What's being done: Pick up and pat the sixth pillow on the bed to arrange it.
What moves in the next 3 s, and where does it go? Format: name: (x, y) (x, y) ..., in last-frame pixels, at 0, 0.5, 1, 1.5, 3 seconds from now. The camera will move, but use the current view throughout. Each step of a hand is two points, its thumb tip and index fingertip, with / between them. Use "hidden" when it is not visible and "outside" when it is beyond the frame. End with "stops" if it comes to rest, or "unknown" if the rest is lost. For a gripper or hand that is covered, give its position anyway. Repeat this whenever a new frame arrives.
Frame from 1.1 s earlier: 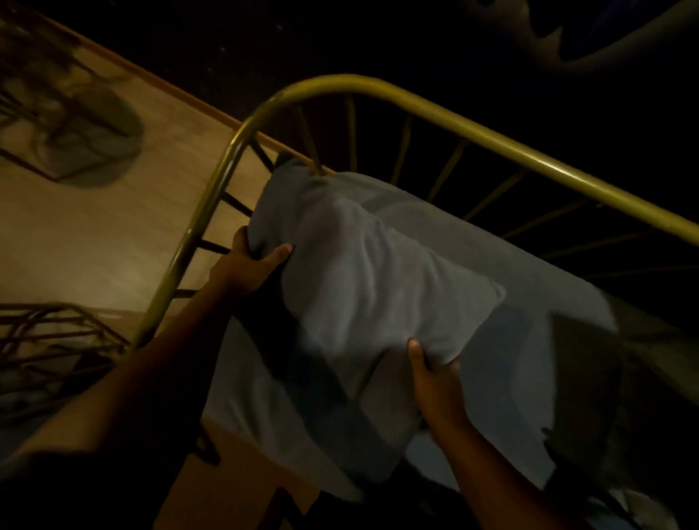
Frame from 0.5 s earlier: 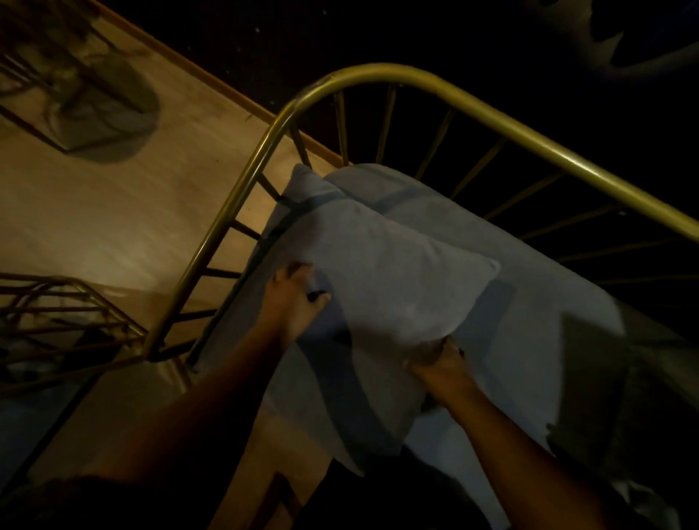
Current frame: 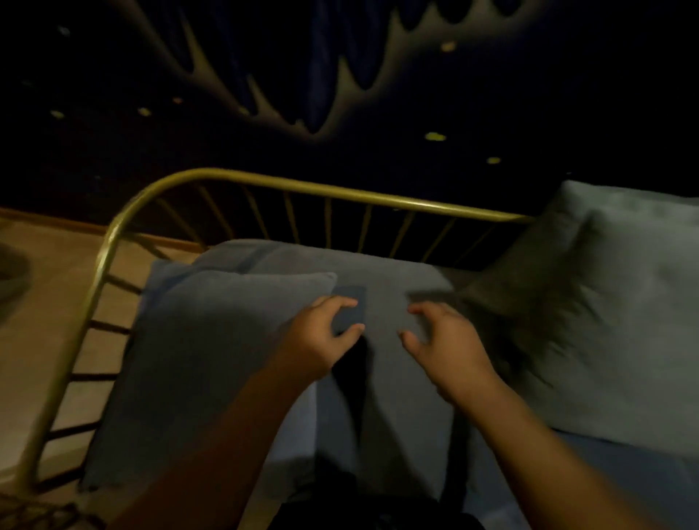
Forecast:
gray-green square pillow: (628, 328) (628, 328) (609, 305) (551, 295) (243, 196)
left hand: (365, 326)/(355, 305) (648, 360)/(592, 267) (613, 319)/(551, 263) (591, 314)/(488, 229) (201, 163)/(166, 113)
right hand: (399, 331)/(407, 305) outside outside outside (228, 141)/(239, 89)

